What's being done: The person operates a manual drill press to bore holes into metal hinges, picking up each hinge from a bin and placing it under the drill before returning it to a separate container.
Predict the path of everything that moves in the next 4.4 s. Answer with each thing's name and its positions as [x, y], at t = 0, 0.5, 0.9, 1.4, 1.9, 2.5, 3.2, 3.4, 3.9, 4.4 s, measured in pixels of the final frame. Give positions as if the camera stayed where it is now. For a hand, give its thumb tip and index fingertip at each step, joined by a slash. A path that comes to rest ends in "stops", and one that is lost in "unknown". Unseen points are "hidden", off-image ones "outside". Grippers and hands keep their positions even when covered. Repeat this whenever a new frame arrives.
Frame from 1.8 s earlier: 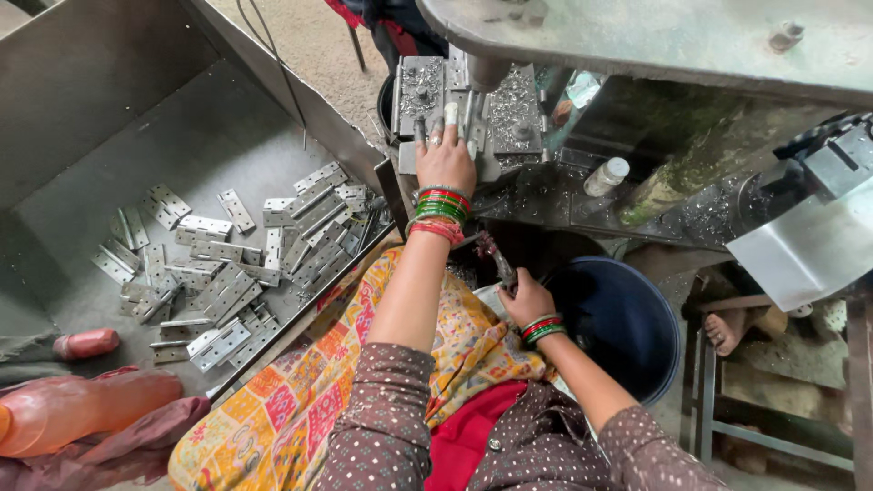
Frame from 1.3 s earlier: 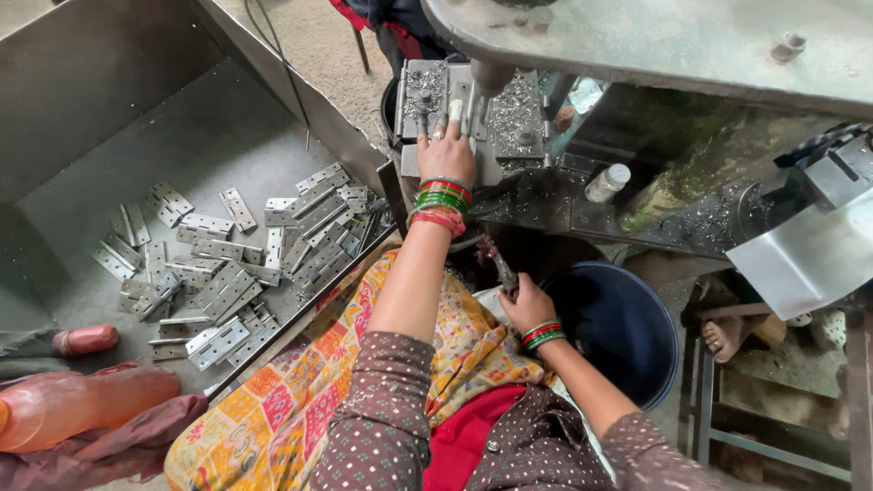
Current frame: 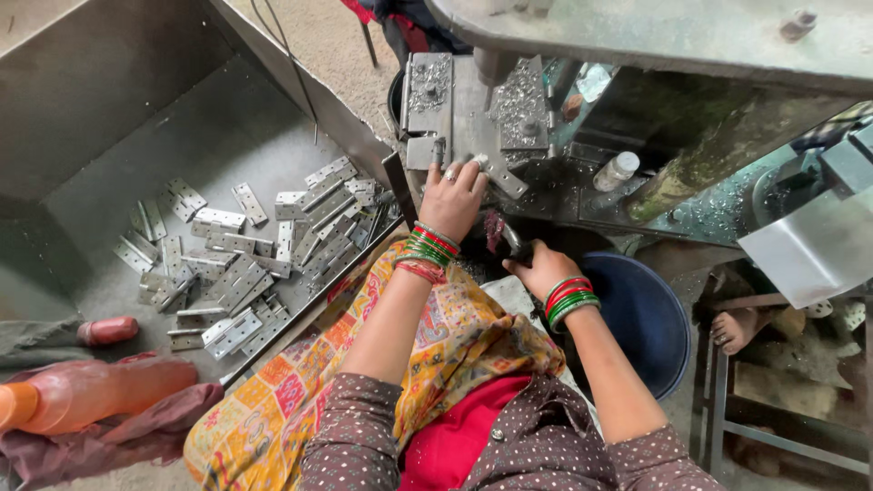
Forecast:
drill press lever handle: [513, 241] [513, 246] [512, 248] [514, 248] [512, 249] [511, 254] [523, 263] [521, 260] [517, 261] [515, 253]
steel hinge: [494, 173] [467, 149] [470, 131] [470, 121] [467, 112] [462, 95] stops
steel hinge: hidden hidden hidden hidden hidden hidden hidden [318, 269] [340, 194] [468, 160]
left hand: [478, 187]/[479, 175] [473, 179]/[462, 157] [472, 160]/[466, 150] [469, 151]/[468, 145] [463, 145]/[462, 141] [465, 143]/[464, 141] [327, 274]/[311, 259] [317, 286]/[306, 269] [348, 214]/[342, 212] [476, 196]/[465, 169]
right hand: [505, 264]/[532, 259] [504, 267]/[530, 261] [505, 272]/[528, 267] [510, 277]/[534, 269] [508, 279]/[531, 270] [504, 279]/[529, 272] [512, 286]/[538, 281] [513, 283]/[538, 278] [510, 283]/[534, 277] [508, 278]/[536, 267]

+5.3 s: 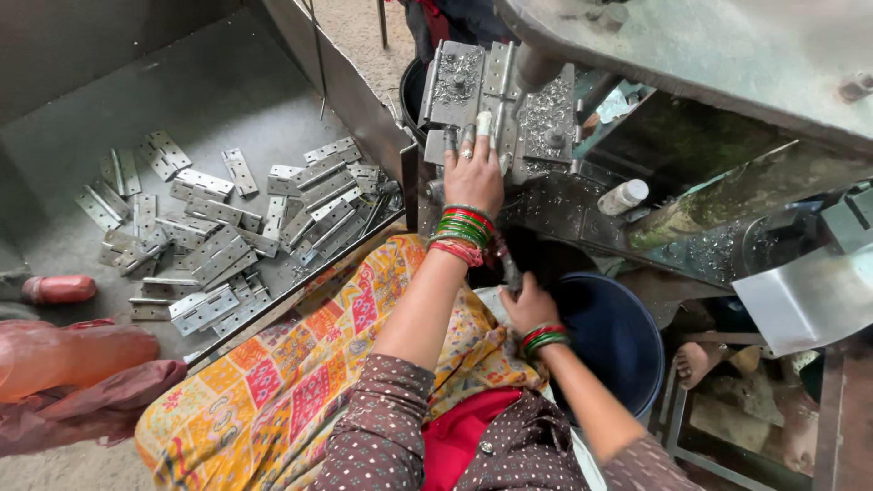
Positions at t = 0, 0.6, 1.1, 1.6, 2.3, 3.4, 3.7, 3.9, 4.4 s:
drill press lever handle: [509, 267] [506, 271] [508, 268] [511, 264] [520, 257] stops
steel hinge: [499, 125] [497, 119] [496, 107] [500, 91] [500, 96] [497, 127] [515, 177] [520, 143] [500, 151]
left hand: [491, 164]/[486, 150] [490, 153]/[487, 146] [487, 144]/[486, 137] [491, 142]/[490, 142] [502, 198]/[496, 174] [489, 174]/[483, 173] [495, 189]/[497, 177] [501, 164]/[501, 160] [492, 194]/[486, 168]
right hand: [499, 288]/[520, 286] [498, 292]/[519, 291] [500, 293]/[523, 288] [502, 288]/[524, 287] [509, 278]/[531, 279] stops

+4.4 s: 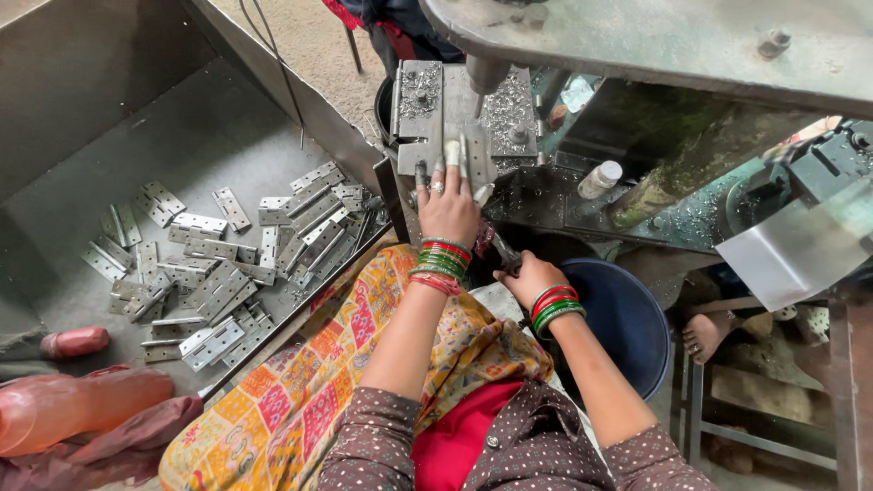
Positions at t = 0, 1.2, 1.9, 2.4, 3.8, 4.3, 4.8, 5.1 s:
drill press lever handle: [506, 252] [502, 263] [501, 262] [502, 268] [506, 262] [504, 268] [502, 272] [498, 273]
steel hinge: [467, 154] [461, 123] [457, 103] [460, 94] [460, 94] [460, 94] [460, 94] hidden
steel hinge: hidden hidden hidden hidden [470, 159] [466, 139] [466, 129] [464, 110]
left hand: [467, 196]/[457, 172] [459, 165]/[456, 158] [457, 155]/[455, 153] [421, 207]/[414, 187] [470, 195]/[464, 177] [463, 172]/[460, 163] [462, 164]/[460, 159] [460, 149]/[459, 147]
right hand: [495, 275]/[523, 269] [498, 284]/[517, 276] [495, 286]/[519, 280] [494, 288]/[516, 280] [498, 285]/[526, 279] [498, 293]/[521, 286] [496, 295]/[517, 288] [494, 291]/[513, 288]

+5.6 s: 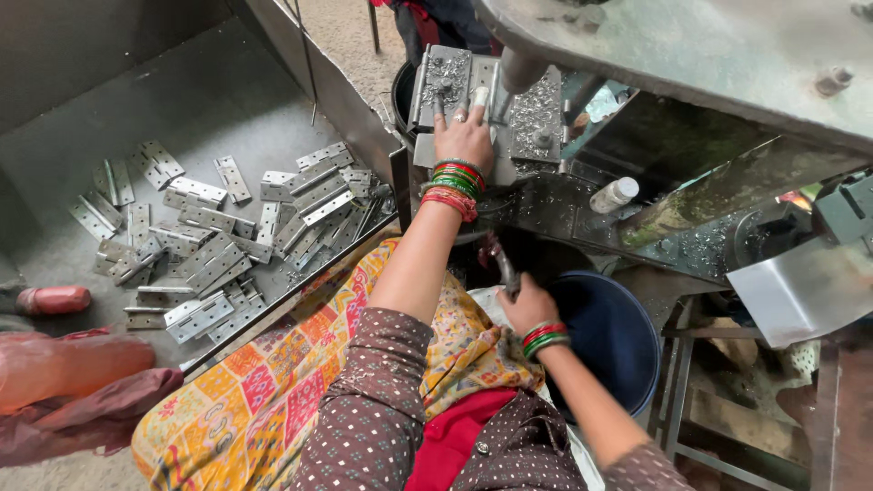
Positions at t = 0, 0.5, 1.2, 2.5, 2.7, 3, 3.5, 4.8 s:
steel hinge: [491, 90] [486, 147] [486, 145] [486, 137] [489, 130] [487, 122] [486, 110] [494, 88]
left hand: [481, 135]/[482, 135] [486, 196]/[483, 185] [483, 165]/[482, 149] [481, 165]/[476, 158] [481, 163]/[479, 156] [483, 156]/[481, 150] [479, 151]/[477, 143] [296, 253]/[287, 235]

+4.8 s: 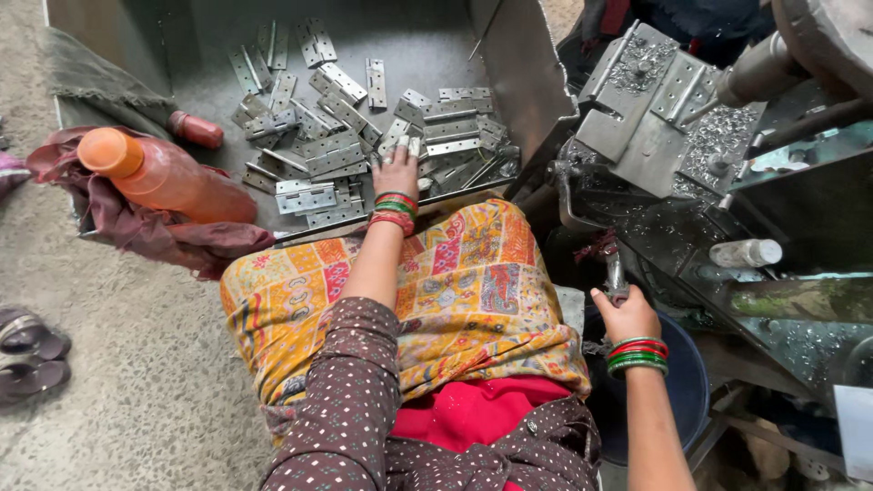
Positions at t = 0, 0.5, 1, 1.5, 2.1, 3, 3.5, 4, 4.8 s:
drill press lever handle: [615, 271] [615, 276] [615, 274] [615, 268] [607, 273] [611, 268] [596, 276] [600, 274] [618, 265]
steel hinge: hidden [426, 166] [669, 150] [666, 137] [677, 118] [675, 107] [680, 109] [699, 85] [686, 131]
left hand: [412, 171]/[413, 151] [419, 178]/[420, 166] [642, 199]/[658, 171] [649, 168]/[643, 158] [656, 150]/[653, 141] [650, 141]/[644, 141] [648, 146]/[644, 144] [662, 129]/[659, 128] [696, 150]/[698, 142]
right hand: [595, 291]/[619, 301] [597, 293]/[618, 304] [595, 290]/[617, 297] [594, 289]/[617, 296] [587, 292]/[608, 301] [596, 285]/[614, 293] [582, 290]/[599, 296] [583, 289]/[600, 295] [601, 282]/[617, 293]

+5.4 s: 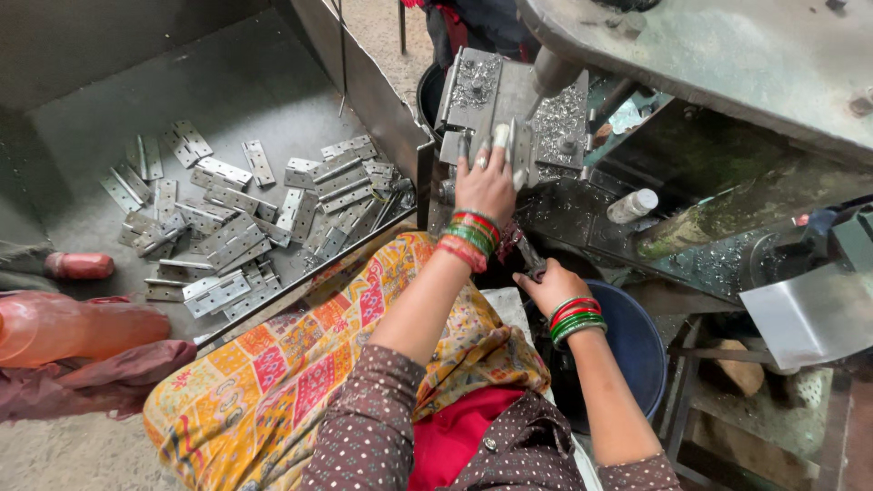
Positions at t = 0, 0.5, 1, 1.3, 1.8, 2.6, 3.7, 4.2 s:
drill press lever handle: [529, 254] [519, 263] [514, 268] [520, 265] [524, 258] [517, 273] [528, 264] [528, 268]
steel hinge: [513, 150] [508, 135] [509, 133] [517, 119] [517, 112] [515, 87] stops
steel hinge: hidden hidden hidden hidden hidden hidden [211, 226] [178, 233]
left hand: [507, 178]/[504, 161] [505, 159]/[500, 147] [502, 160]/[500, 152] [508, 148]/[508, 142] [505, 144]/[504, 139] [507, 145]/[507, 141] [256, 224]/[232, 221] [213, 236]/[191, 222]
right hand: [516, 279]/[543, 278] [511, 281]/[533, 280] [506, 287]/[526, 287] [508, 288]/[532, 290] [513, 282]/[535, 282] [507, 292]/[528, 288] [513, 285]/[536, 292] [517, 289]/[539, 289]

